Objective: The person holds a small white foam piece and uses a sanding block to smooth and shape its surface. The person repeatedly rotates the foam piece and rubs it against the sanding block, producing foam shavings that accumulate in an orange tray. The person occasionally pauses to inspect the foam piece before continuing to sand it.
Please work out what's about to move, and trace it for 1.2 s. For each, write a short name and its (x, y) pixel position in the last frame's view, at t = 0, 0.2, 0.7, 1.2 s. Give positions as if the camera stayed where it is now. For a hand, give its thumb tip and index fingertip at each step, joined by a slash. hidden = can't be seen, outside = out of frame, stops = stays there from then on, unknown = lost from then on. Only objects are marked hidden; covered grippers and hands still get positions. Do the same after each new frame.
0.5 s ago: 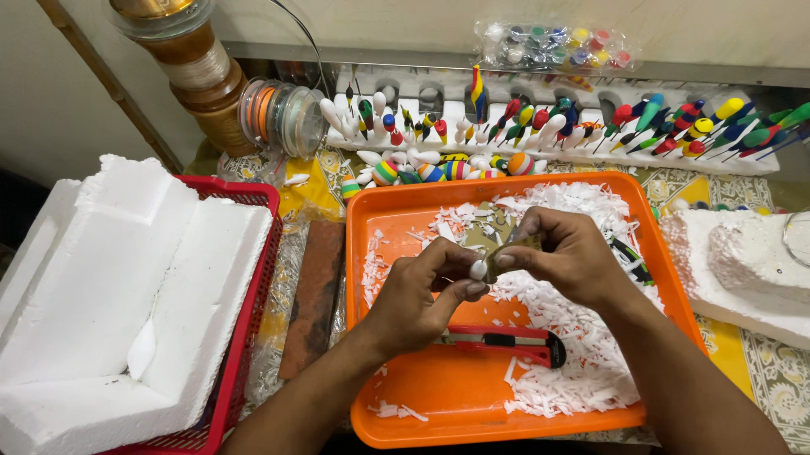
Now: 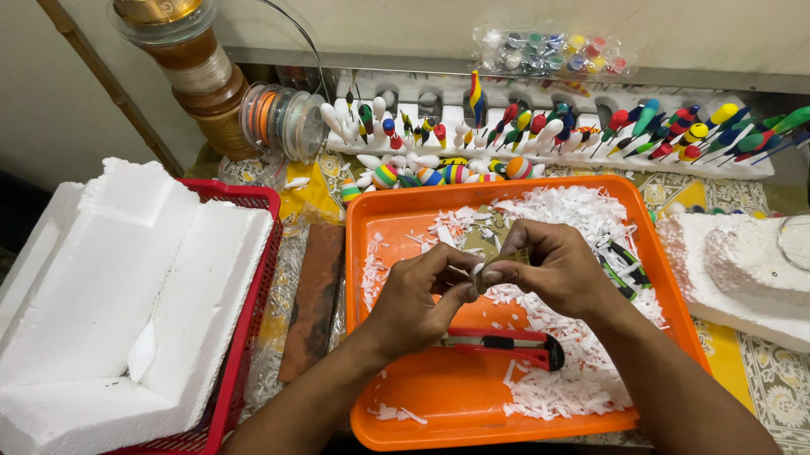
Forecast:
small white foam float: (477, 270) (478, 273) (464, 253) (469, 256)
folded olive-brown sandpaper: (501, 263) (499, 266) (533, 219) (522, 224)
left hand: (473, 285)/(475, 268) (476, 289)/(478, 272) (459, 261)/(473, 236) (470, 272)/(470, 247)
right hand: (485, 273)/(501, 271) (483, 279)/(498, 275) (522, 216)/(531, 222) (520, 231)/(520, 221)

